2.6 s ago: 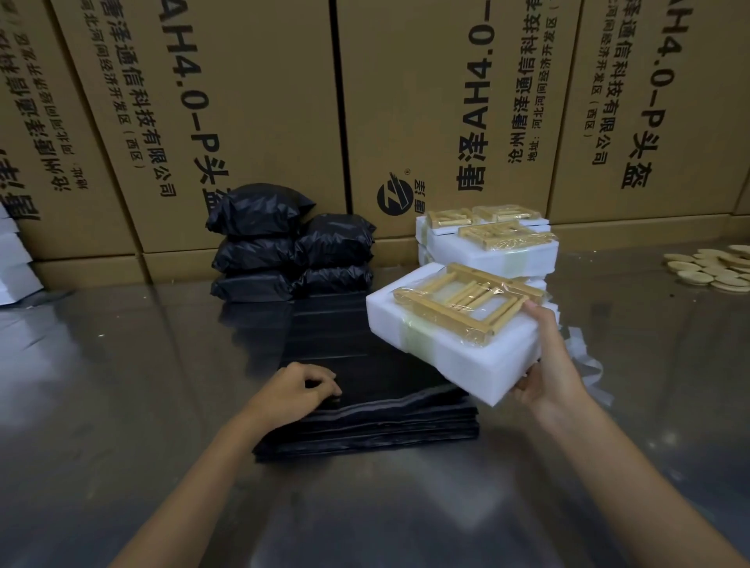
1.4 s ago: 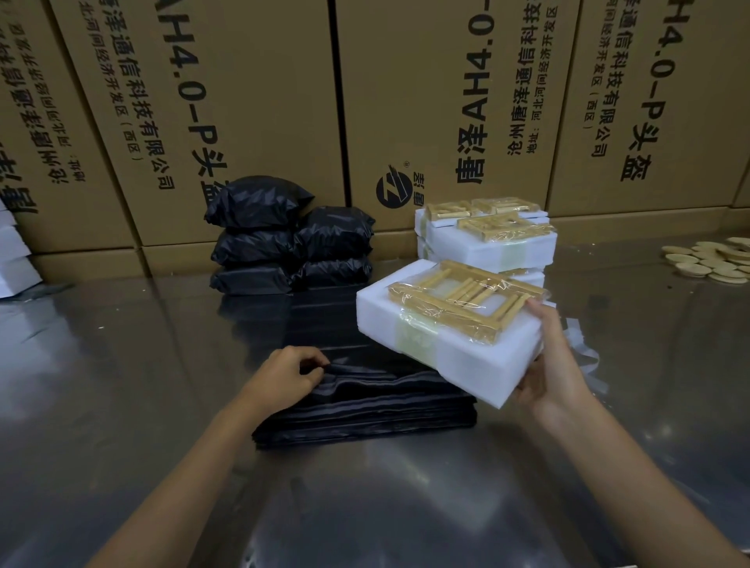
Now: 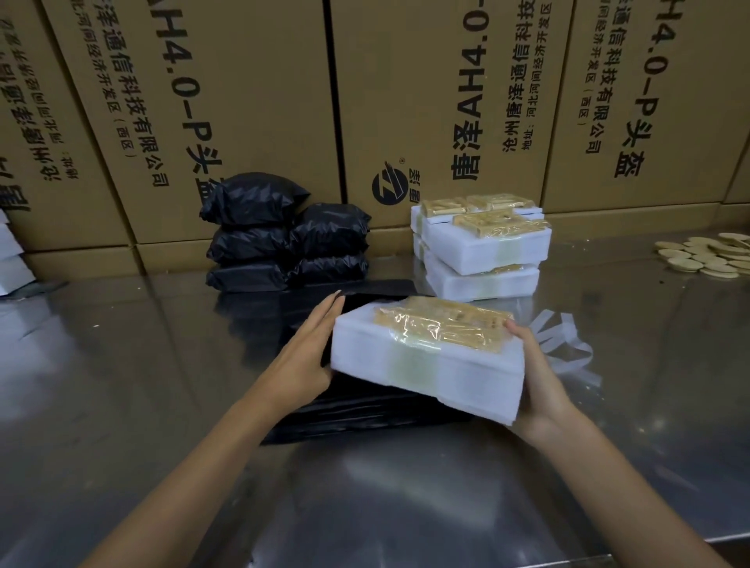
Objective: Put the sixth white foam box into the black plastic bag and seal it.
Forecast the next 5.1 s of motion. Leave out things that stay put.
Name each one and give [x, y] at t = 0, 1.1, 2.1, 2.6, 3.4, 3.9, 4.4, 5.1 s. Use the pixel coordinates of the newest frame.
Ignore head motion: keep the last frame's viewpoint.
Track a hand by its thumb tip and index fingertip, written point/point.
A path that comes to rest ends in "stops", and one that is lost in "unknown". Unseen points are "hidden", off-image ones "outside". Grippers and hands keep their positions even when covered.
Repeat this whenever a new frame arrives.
white foam box with wooden frame: [428, 355] [394, 360] [374, 325] hidden hidden hidden hidden hidden
black plastic mailer bag: [334, 334] [320, 315] [375, 294] [365, 317] [363, 339] [374, 334] [375, 341] [373, 328]
left hand: [332, 364]/[341, 295] [406, 273]/[407, 275] [296, 312]/[310, 309] [272, 337]/[288, 317] [288, 392]/[307, 367] [368, 327]/[333, 296] [356, 351]/[333, 317] [313, 383]/[329, 373]
right hand: [503, 320]/[467, 329] [391, 341]/[419, 335] [386, 299]/[381, 313] [407, 342]/[399, 324] [382, 374]/[375, 388] [369, 329]/[403, 278] [389, 345]/[422, 313] [421, 387]/[421, 385]

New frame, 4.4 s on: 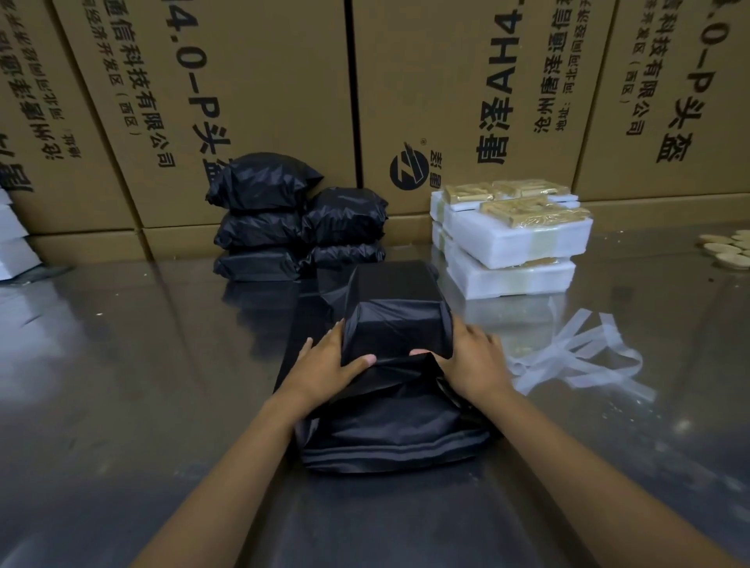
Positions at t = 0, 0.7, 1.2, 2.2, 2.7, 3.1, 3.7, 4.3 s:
black plastic mailer bag: [395, 340] [398, 331] [404, 340] [412, 333] [406, 333] [394, 333] stops
left hand: [375, 352]/[349, 313] [330, 392]/[348, 382] [299, 346]/[284, 340] [345, 311]/[339, 324] [329, 313]/[327, 307] [324, 288]/[312, 280] [334, 285]/[318, 276] [329, 286]/[318, 287]
right hand: [412, 346]/[447, 310] [454, 400]/[452, 398] [502, 334]/[497, 344] [450, 295]/[476, 318] [377, 243]/[372, 249] [327, 282]/[316, 287] [340, 283]/[344, 285] [326, 279]/[322, 280]

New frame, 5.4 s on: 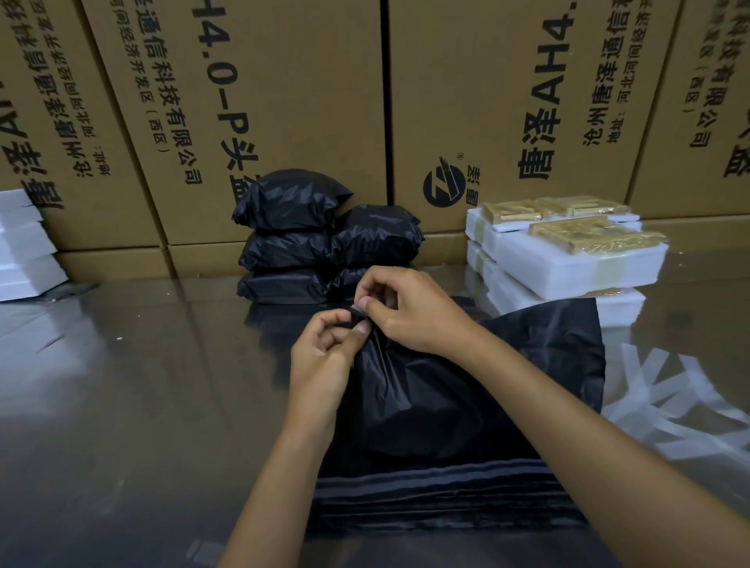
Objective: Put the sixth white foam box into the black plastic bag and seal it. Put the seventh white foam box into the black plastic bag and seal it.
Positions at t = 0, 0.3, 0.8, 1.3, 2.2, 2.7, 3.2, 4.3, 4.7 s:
black plastic mailer bag: [439, 381] [440, 377] [457, 379] [478, 380] [467, 376] [450, 291] [385, 201] [377, 195] [377, 195]
white foam box with wooden frame: [582, 255] [582, 255] [582, 255] [582, 255] [582, 255] [582, 255] [582, 255] [587, 252] [607, 259]
translucent adhesive liner strip: hidden [394, 288] [454, 301] [603, 445] [603, 445] hidden hidden hidden hidden
left hand: [366, 321]/[357, 316] [363, 320]/[359, 318] [352, 346]/[349, 365] [426, 331]/[442, 321] [441, 319]/[399, 309] [444, 286]/[410, 278] [354, 220]/[352, 184] [532, 233]/[515, 256] [585, 247]/[558, 259]
right hand: [360, 301]/[357, 304] [394, 266]/[387, 272] [452, 263]/[448, 265] [518, 316]/[533, 296] [572, 329]/[574, 353] [479, 311]/[486, 275] [410, 219]/[421, 216] [517, 291]/[503, 297] [573, 268]/[550, 292]

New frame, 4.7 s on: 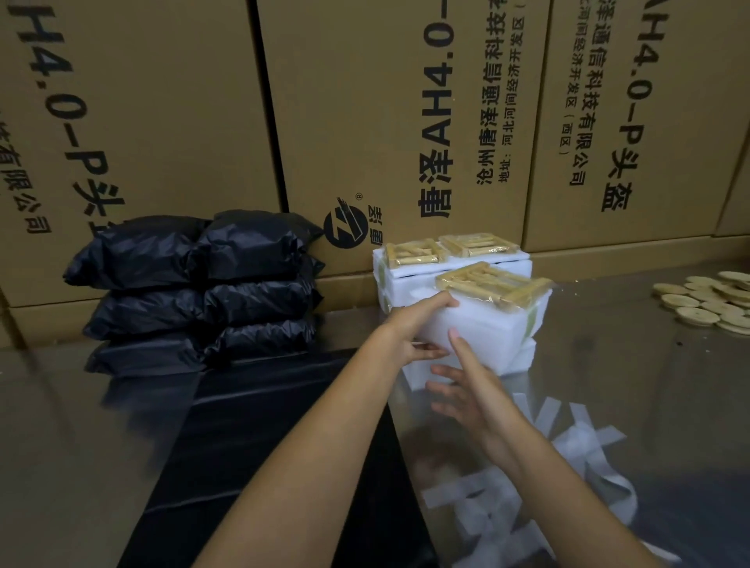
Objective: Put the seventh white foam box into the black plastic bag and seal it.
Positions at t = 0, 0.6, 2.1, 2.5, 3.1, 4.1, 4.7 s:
white foam box with wooden frame: [486, 314] [444, 368] [405, 514] outside outside outside outside
black plastic mailer bag: [270, 463] [270, 463] [266, 490] [244, 497] [236, 476] [229, 465] [258, 471]
left hand: [463, 303]/[443, 312] outside/[268, 526] outside outside outside/[213, 468] [360, 414]/[368, 418] [410, 510]/[422, 481]
right hand: [447, 330]/[436, 351] [458, 393]/[457, 379] [514, 524]/[467, 480] [552, 546]/[458, 521] [510, 563]/outside outside outside

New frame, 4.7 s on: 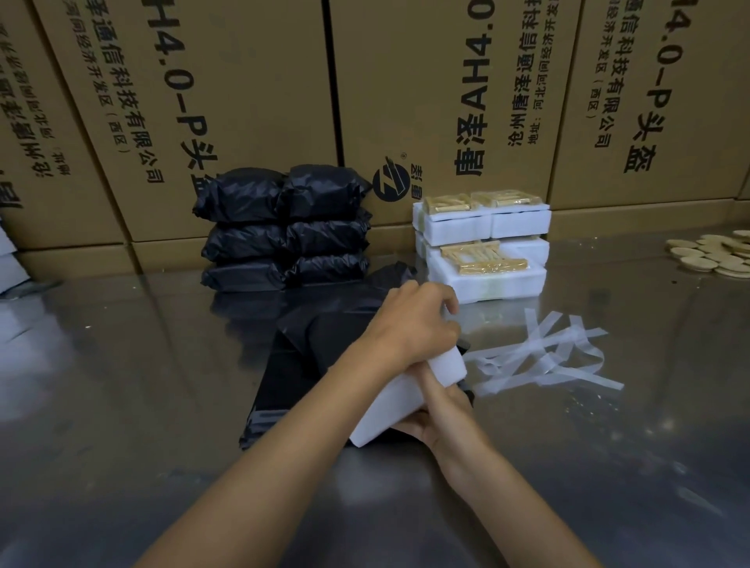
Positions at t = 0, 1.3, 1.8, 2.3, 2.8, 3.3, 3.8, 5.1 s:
white foam box with wooden frame: [404, 386] [391, 345] hidden hidden hidden hidden hidden hidden
black plastic mailer bag: [346, 328] [379, 315] [385, 334] [380, 351] [391, 348] [387, 356] [386, 340] [395, 347]
left hand: [451, 321]/[457, 312] [305, 359]/[317, 348] [285, 379]/[301, 357] [355, 283]/[336, 266] [375, 352]/[355, 323] [287, 402]/[325, 368] [306, 400]/[319, 398] [316, 330]/[316, 343]
right hand: [404, 352]/[397, 352] [400, 319]/[393, 331] [395, 350]/[396, 352] [438, 270]/[439, 269] [407, 345]/[434, 310] [490, 396]/[450, 356] [476, 385]/[467, 375] [457, 297]/[464, 307]

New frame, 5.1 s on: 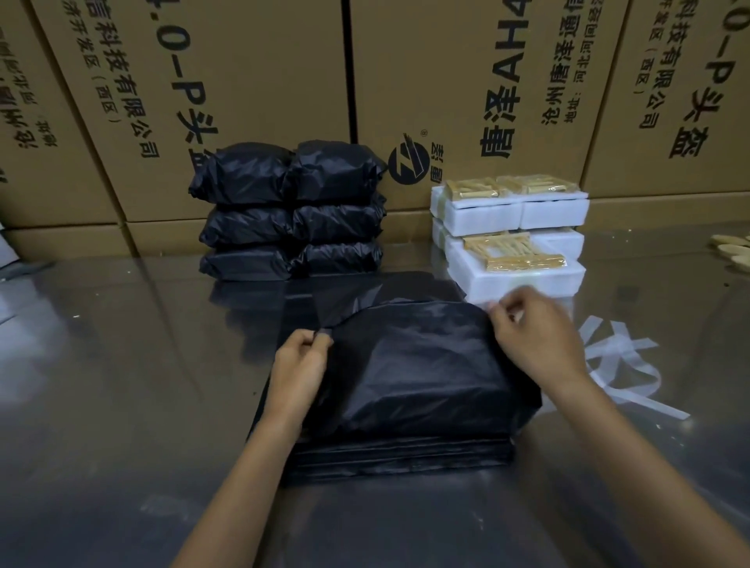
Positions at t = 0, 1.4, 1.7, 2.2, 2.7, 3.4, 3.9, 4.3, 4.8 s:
black plastic mailer bag: [416, 357] [389, 361] [402, 359] [430, 358] [420, 346] [421, 357] [419, 353] [433, 240] [409, 239]
translucent adhesive liner strip: hidden [352, 280] [404, 282] [540, 344] hidden hidden hidden hidden hidden
left hand: [326, 335]/[326, 350] [314, 308]/[305, 309] [319, 330]/[311, 345] [336, 332]/[339, 324] [514, 343]/[502, 344] [512, 325]/[521, 326] [395, 307]/[384, 335] [434, 292]/[405, 240] [391, 260]/[376, 230]
right hand: [492, 303]/[499, 314] [357, 269]/[351, 270] [405, 245]/[399, 244] [549, 329]/[555, 322] [515, 362]/[503, 329] [522, 360]/[514, 332] [452, 386]/[464, 341] [450, 273]/[466, 217] [428, 255]/[445, 241]

